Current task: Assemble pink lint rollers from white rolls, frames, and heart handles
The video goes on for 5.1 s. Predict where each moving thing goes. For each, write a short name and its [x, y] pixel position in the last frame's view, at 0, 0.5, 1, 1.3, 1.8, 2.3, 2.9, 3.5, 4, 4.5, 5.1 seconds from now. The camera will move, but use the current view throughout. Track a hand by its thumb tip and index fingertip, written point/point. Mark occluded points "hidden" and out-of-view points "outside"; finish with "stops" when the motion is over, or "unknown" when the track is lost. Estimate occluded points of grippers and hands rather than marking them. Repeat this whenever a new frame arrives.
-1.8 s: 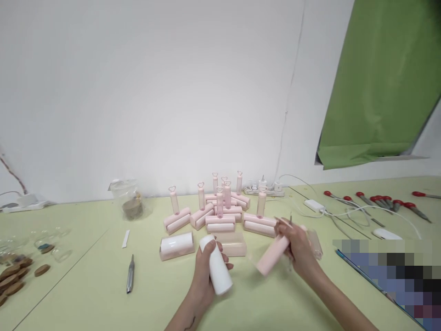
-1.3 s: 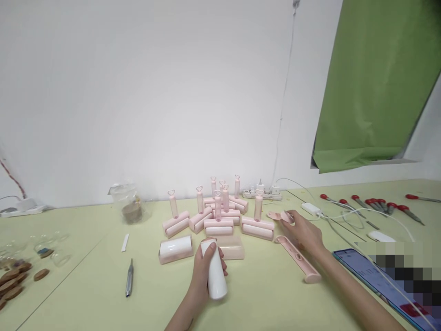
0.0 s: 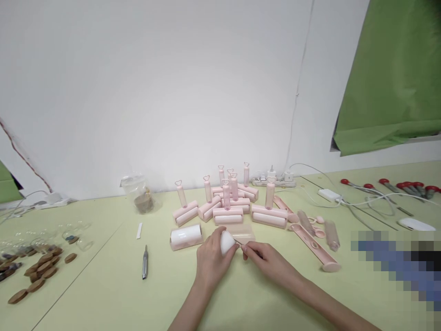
white lint roll: [227, 243] [220, 234] [228, 221] [239, 224] [236, 231] [198, 265] [176, 248] stops
clear pink roller cover: [244, 236] [244, 236] [244, 236] [244, 236] [239, 242] [212, 273] [179, 258] stops
small screwdriver: [245, 246] [263, 208] [241, 198] [255, 211] [283, 237] [305, 217] hidden hidden [259, 237] [272, 233] [272, 257]
white lint roll: [269, 219] [269, 219] [269, 219] [269, 219] [269, 219] [269, 219] [269, 219] [226, 290] [218, 257] [223, 258] [228, 258]
pink roller frame: [269, 211] [269, 211] [269, 211] [269, 211] [269, 211] [269, 211] [272, 214] [237, 289] [229, 252] [240, 298] [240, 254]
translucent pink handle: [269, 196] [269, 196] [269, 196] [269, 196] [269, 196] [269, 196] [272, 196] [237, 249] [248, 262] [239, 250] [263, 260]
pink heart cap: [271, 179] [271, 179] [271, 179] [271, 179] [271, 179] [271, 179] [273, 185] [243, 228] [270, 248] [243, 232] [284, 254]
left hand: [233, 244]/[225, 230] [227, 236]/[218, 221] [239, 223]/[229, 209] [247, 228]/[241, 213] [252, 241]/[248, 221] [214, 266]/[220, 245] [220, 249]/[227, 229] [252, 265]/[238, 222] [252, 262]/[252, 258] [245, 252]/[241, 260] [270, 274]/[267, 270]
right hand: [243, 245]/[247, 262] [264, 215]/[257, 218] [232, 213]/[233, 215] [243, 222]/[249, 235] [287, 209]/[283, 226] [295, 220]/[291, 220] [268, 201]/[272, 204] [251, 255]/[244, 237] [255, 249]/[249, 228] [259, 237]/[257, 233] [269, 252]/[276, 263]

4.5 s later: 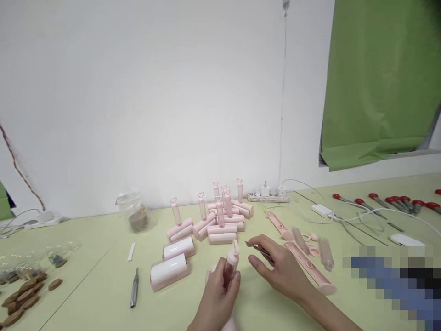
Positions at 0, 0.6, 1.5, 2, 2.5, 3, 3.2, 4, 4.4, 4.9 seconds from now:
small screwdriver: [263, 251] [263, 277] [250, 259] [245, 250] [249, 248] [254, 246] [249, 246] [261, 235] [239, 265] [246, 266]
white lint roll: [214, 279] [219, 279] [231, 293] [231, 288] [237, 254] [207, 271] [212, 279] [210, 274] [212, 267] [217, 266]
pink roller frame: [229, 324] [230, 274] [234, 276] [224, 269] [245, 246] [222, 271] [227, 276] [223, 271] [224, 259] [228, 259]
translucent pink handle: [231, 270] [254, 281] [221, 256] [236, 256] [264, 230] [253, 258] [253, 262] [252, 236] [252, 225] [252, 225]
pink heart cap: [234, 251] [272, 274] [269, 217] [257, 226] [257, 226] [257, 226] [257, 226] [257, 226] hidden hidden
clear pink roller cover: hidden hidden [234, 298] [244, 296] [241, 275] [227, 254] stops
left hand: [238, 272]/[234, 282] [263, 296]/[260, 293] [229, 259]/[226, 252] [234, 274]/[211, 244] [230, 282]/[220, 252] [219, 253]/[231, 263] [230, 267]/[228, 263] [224, 261]/[217, 255] [226, 264]/[221, 260] [226, 270]/[223, 259]
right hand: [249, 255]/[248, 251] [260, 272]/[267, 284] [266, 223]/[268, 219] [230, 260]/[232, 256] [257, 229]/[256, 228] [246, 260]/[241, 252] [242, 253]/[243, 264] [261, 244]/[257, 241] [240, 268]/[231, 266] [241, 265]/[236, 273]

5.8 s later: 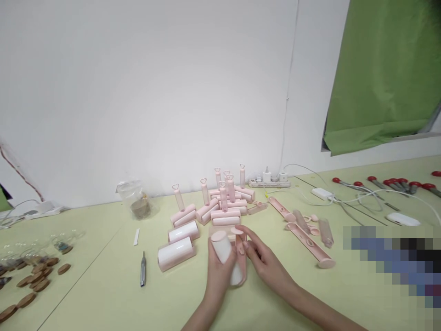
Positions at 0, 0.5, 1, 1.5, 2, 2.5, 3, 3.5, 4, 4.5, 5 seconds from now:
small screwdriver: [246, 243] [280, 217] [240, 245] [241, 245] [240, 242] [251, 218] [259, 213] [270, 205] [267, 241] [241, 268] [255, 241]
white lint roll: [225, 254] [217, 252] [219, 244] [221, 246] [221, 245] [210, 237] [223, 219] [230, 228] [221, 253] [206, 236] [199, 239]
pink roller frame: [240, 255] [267, 231] [272, 236] [272, 236] [272, 236] [272, 236] [272, 236] [272, 236] [268, 243] [271, 224] [271, 224]
clear pink roller cover: [233, 236] [233, 236] [233, 236] [233, 236] [233, 236] [233, 236] [233, 236] [233, 236] [227, 264] [212, 243] [200, 249]
white lint roll: [226, 221] [226, 221] [226, 221] [226, 221] [226, 221] [226, 221] [226, 221] [226, 221] [226, 221] [226, 221] [238, 216]
pink roller frame: [226, 214] [226, 214] [226, 214] [226, 214] [226, 214] [226, 214] [226, 214] [226, 214] [226, 214] [226, 214] [236, 209]
pink heart cap: [223, 186] [223, 186] [223, 186] [223, 186] [223, 186] [223, 186] [223, 186] [223, 186] [223, 186] [226, 196] [230, 209]
clear pink roller cover: [227, 226] [227, 226] [227, 226] [227, 226] [227, 226] [227, 226] [227, 226] [227, 226] [227, 226] [227, 226] [236, 256]
left hand: [236, 243]/[227, 238] [227, 238]/[217, 237] [225, 244]/[221, 233] [228, 247]/[225, 235] [227, 248]/[225, 236] [217, 237]/[210, 225] [227, 222]/[222, 205] [235, 240]/[232, 219] [229, 262]/[224, 233] [208, 249]/[213, 222] [232, 200]/[229, 198]
right hand: [247, 240]/[239, 226] [279, 221]/[278, 219] [240, 242]/[240, 246] [238, 244]/[238, 248] [238, 240]/[239, 245] [250, 215]/[250, 215] [224, 216]/[226, 223] [275, 185]/[266, 193] [267, 245]/[263, 243] [242, 268]/[241, 267] [242, 261]/[240, 263]

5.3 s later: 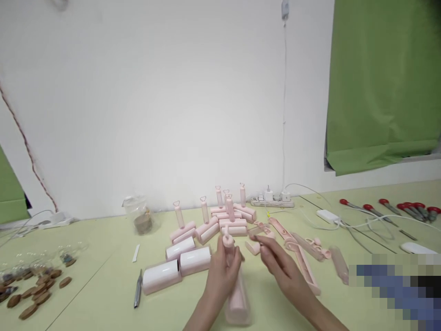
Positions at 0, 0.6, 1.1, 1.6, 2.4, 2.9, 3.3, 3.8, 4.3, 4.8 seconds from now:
small screwdriver: [259, 242] [251, 270] hidden hidden [250, 263] [264, 259] [277, 256] [273, 257] [269, 259] [263, 240]
white lint roll: [226, 250] [201, 289] [196, 297] [213, 294] [239, 290] [235, 263] [232, 243] [220, 288] [225, 293] [204, 293]
pink roller frame: [237, 294] [212, 278] [209, 286] [220, 318] [239, 276] [236, 242] [244, 244] [232, 284] [240, 290] [219, 289]
translucent pink handle: [229, 256] [239, 287] [245, 310] [234, 277] [239, 255] [268, 231] [272, 237] [251, 263] [253, 269] [284, 248]
pink heart cap: [227, 238] [254, 278] [261, 306] [277, 245] [279, 261] [281, 271] stops
clear pink roller cover: [238, 315] outside [189, 315] [214, 326] [244, 298] [239, 287] [239, 283] [236, 282] [233, 280] [228, 278]
left hand: [236, 248]/[236, 245] [240, 295]/[244, 294] [248, 319]/[242, 324] [258, 293]/[241, 285] [239, 303]/[223, 255] [229, 280]/[212, 245] [235, 298]/[233, 266] [228, 271]/[231, 271] [234, 274]/[237, 276] [212, 270]/[224, 270]
right hand: [262, 253]/[253, 243] [248, 283]/[243, 259] [250, 314]/[275, 319] [277, 242]/[287, 266] [243, 274]/[242, 243] [265, 226]/[262, 225] [267, 235]/[262, 231] [240, 256]/[242, 260] [246, 257]/[255, 268] [270, 229]/[269, 248]

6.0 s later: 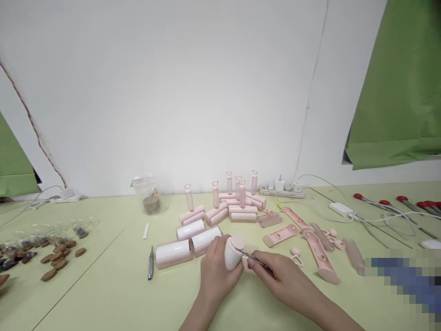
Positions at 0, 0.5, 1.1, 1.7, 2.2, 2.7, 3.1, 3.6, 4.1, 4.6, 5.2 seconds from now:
small screwdriver: [257, 261] [254, 257] [249, 253] [274, 235] [296, 203] [273, 211] [233, 305] [259, 251] [255, 255] [265, 237] [271, 230]
white lint roll: [232, 256] [229, 254] [231, 253] [249, 258] [213, 240] [216, 245] [209, 241] [232, 245] [225, 244] [215, 241] [247, 255]
pink roller frame: [240, 247] [237, 244] [238, 240] [266, 261] [277, 218] [273, 225] [281, 229] stops
clear pink roller cover: [247, 264] [247, 264] [247, 264] [247, 264] [247, 264] [247, 264] [247, 264] [247, 264] [247, 264] [247, 264] [254, 271]
left hand: [236, 258]/[234, 242] [231, 257]/[231, 241] [235, 252]/[231, 240] [267, 253]/[254, 241] [224, 223]/[215, 225] [224, 227]/[214, 230] [210, 223]/[206, 225] [234, 248]/[232, 231] [228, 248]/[227, 233] [221, 250]/[218, 233] [258, 275]/[254, 241]
right hand: [250, 260]/[260, 277] [255, 260]/[246, 262] [253, 259]/[240, 235] [262, 236]/[261, 244] [292, 204]/[284, 212] [269, 219]/[269, 221] [235, 315]/[225, 301] [258, 250]/[253, 255] [253, 255]/[248, 267] [263, 239]/[257, 245] [268, 231]/[260, 232]

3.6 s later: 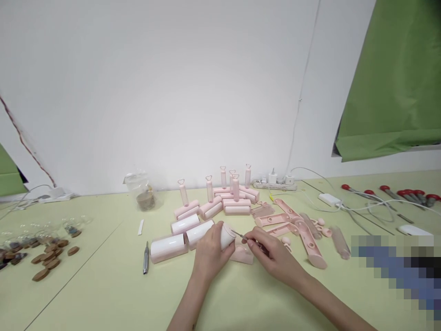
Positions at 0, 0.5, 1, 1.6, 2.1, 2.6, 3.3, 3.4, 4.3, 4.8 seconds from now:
small screwdriver: [251, 242] [247, 246] [257, 228] [263, 221] [261, 226] [245, 190] hidden hidden [293, 233] [320, 291]
white lint roll: [225, 237] [219, 237] [209, 234] [240, 246] [233, 253] [190, 260] [165, 261] stops
clear pink roller cover: [242, 253] [242, 253] [242, 253] [245, 261] [240, 264] [198, 272] [167, 272] stops
pink lint roller with heart handle: [237, 205] [237, 205] [237, 205] [237, 205] [237, 205] [236, 204] [237, 246] [236, 250] [238, 259] [243, 269]
left hand: [228, 240]/[225, 224] [222, 241]/[221, 226] [215, 243]/[211, 227] [250, 264]/[247, 233] [251, 272]/[250, 240] [194, 271]/[200, 251] [229, 225]/[240, 227] [229, 230]/[242, 236] [231, 241]/[217, 237] [301, 298]/[285, 296]
right hand: [250, 241]/[245, 246] [245, 246]/[241, 257] [255, 230]/[250, 236] [260, 223]/[253, 224] [257, 225]/[251, 228] [237, 196]/[242, 192] [246, 241]/[238, 234] [246, 243]/[238, 232] [280, 231]/[281, 239] [298, 285]/[315, 295]

